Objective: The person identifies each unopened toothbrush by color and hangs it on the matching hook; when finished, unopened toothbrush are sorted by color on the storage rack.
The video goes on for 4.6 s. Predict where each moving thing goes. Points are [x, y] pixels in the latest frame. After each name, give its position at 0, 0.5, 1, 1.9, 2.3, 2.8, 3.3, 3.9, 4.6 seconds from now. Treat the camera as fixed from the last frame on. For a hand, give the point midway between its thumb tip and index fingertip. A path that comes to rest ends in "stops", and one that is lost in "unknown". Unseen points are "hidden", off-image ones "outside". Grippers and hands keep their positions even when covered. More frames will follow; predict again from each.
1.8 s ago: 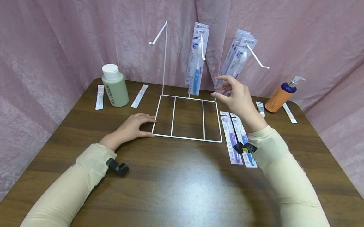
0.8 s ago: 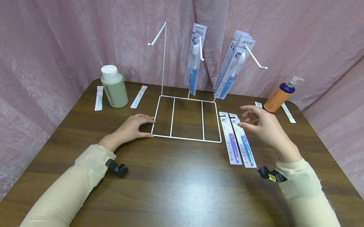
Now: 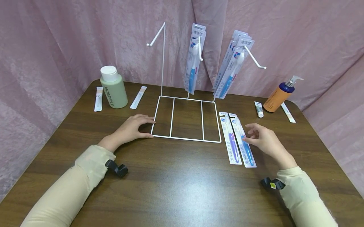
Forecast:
packaged blue toothbrush: [242, 139] [241, 139] [242, 139] [252, 131] [261, 122] [273, 109] [283, 97] [256, 94] [225, 89]
right hand: [242, 133] [240, 137] [239, 137] [250, 130] [260, 121] [273, 111] [282, 101] [257, 101] [229, 97]

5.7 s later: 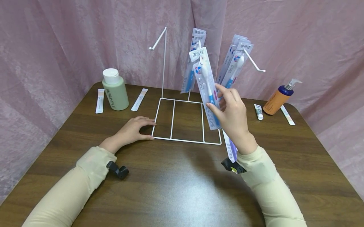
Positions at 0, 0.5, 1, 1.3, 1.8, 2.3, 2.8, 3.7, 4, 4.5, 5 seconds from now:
packaged blue toothbrush: [206, 90] [204, 84] [200, 77] [199, 74] [197, 72] [195, 70] stops
right hand: [209, 95] [206, 89] [201, 82] [199, 79] [197, 76] [196, 75] [204, 81] [224, 95] [229, 105] [229, 120] [229, 130]

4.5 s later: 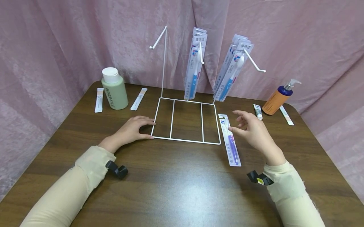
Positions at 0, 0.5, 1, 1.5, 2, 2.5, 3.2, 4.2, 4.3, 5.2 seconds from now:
packaged purple toothbrush: [229, 139] [229, 139] [229, 139] [229, 139] [232, 139] [232, 138] [232, 138] [246, 127] [249, 125] [275, 101]
right hand: [229, 120] [228, 130] [226, 135] [226, 135] [230, 136] [230, 135] [229, 136] [245, 125] [248, 124] [274, 103]

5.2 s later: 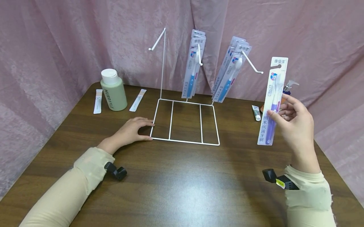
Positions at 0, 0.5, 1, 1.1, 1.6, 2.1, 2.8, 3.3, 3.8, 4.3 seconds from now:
packaged purple toothbrush: [273, 102] [266, 93] [228, 93] [224, 94] [213, 94] [204, 94] [200, 84] [198, 77] [195, 73] hidden
right hand: [272, 104] [265, 99] [231, 99] [227, 98] [215, 98] [207, 97] [201, 87] [198, 80] [194, 81] unknown

